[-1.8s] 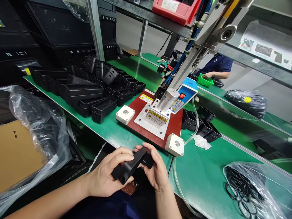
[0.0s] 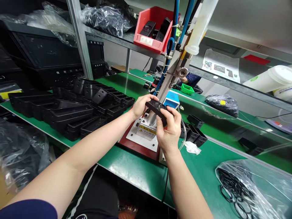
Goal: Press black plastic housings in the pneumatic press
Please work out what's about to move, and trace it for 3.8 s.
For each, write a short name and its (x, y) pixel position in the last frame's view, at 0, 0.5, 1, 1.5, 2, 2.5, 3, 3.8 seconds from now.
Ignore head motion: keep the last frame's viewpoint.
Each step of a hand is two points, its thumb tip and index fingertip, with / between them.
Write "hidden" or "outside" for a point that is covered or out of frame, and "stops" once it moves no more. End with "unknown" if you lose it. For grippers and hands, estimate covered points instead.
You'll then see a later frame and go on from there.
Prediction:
black rubber O-ring: hidden hidden hidden (223, 192) (169, 113) hidden hidden hidden
left hand: (150, 100)/(157, 100) (147, 101)/(153, 101) (110, 143)/(111, 135) (110, 144)/(113, 139) (109, 143)/(112, 140) (109, 142)/(112, 140) (110, 143)/(112, 138) (121, 139)/(120, 132)
right hand: (159, 117)/(159, 110) (163, 118)/(164, 111) (220, 174)/(221, 178) (227, 177)/(225, 177) (176, 116)/(172, 115) (154, 112)/(155, 104) (158, 124)/(160, 112) (167, 162)/(168, 155)

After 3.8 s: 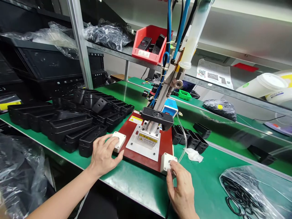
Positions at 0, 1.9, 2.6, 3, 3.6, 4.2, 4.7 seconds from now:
right hand: (169, 172)/(169, 163) (175, 168)/(172, 164) stops

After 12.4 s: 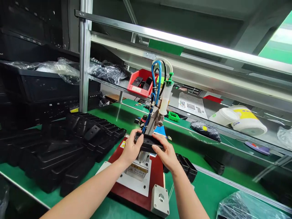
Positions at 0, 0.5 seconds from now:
right hand: (153, 145)/(151, 136) (158, 139)/(151, 136)

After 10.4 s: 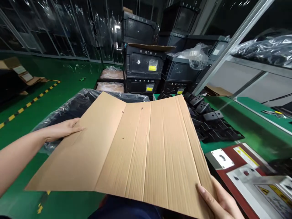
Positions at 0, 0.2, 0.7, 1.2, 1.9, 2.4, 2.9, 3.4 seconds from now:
brown cardboard sheet: (132, 149) (124, 155) (118, 157) (120, 160) (121, 159) (118, 159) (119, 159) (111, 159)
left hand: (88, 128)/(89, 125) (72, 143)/(70, 140) (93, 127)/(94, 126) (90, 115)/(95, 119) (110, 139)/(110, 130) (107, 136)/(113, 134) (108, 136)/(110, 138) (112, 137)/(114, 138)
right hand: (202, 186)/(199, 169) (185, 183)/(181, 166) (169, 175)/(168, 164) (165, 171)/(164, 161) (166, 170)/(163, 165) (167, 171)/(165, 166) (169, 172)/(169, 164) (149, 161)/(150, 156)

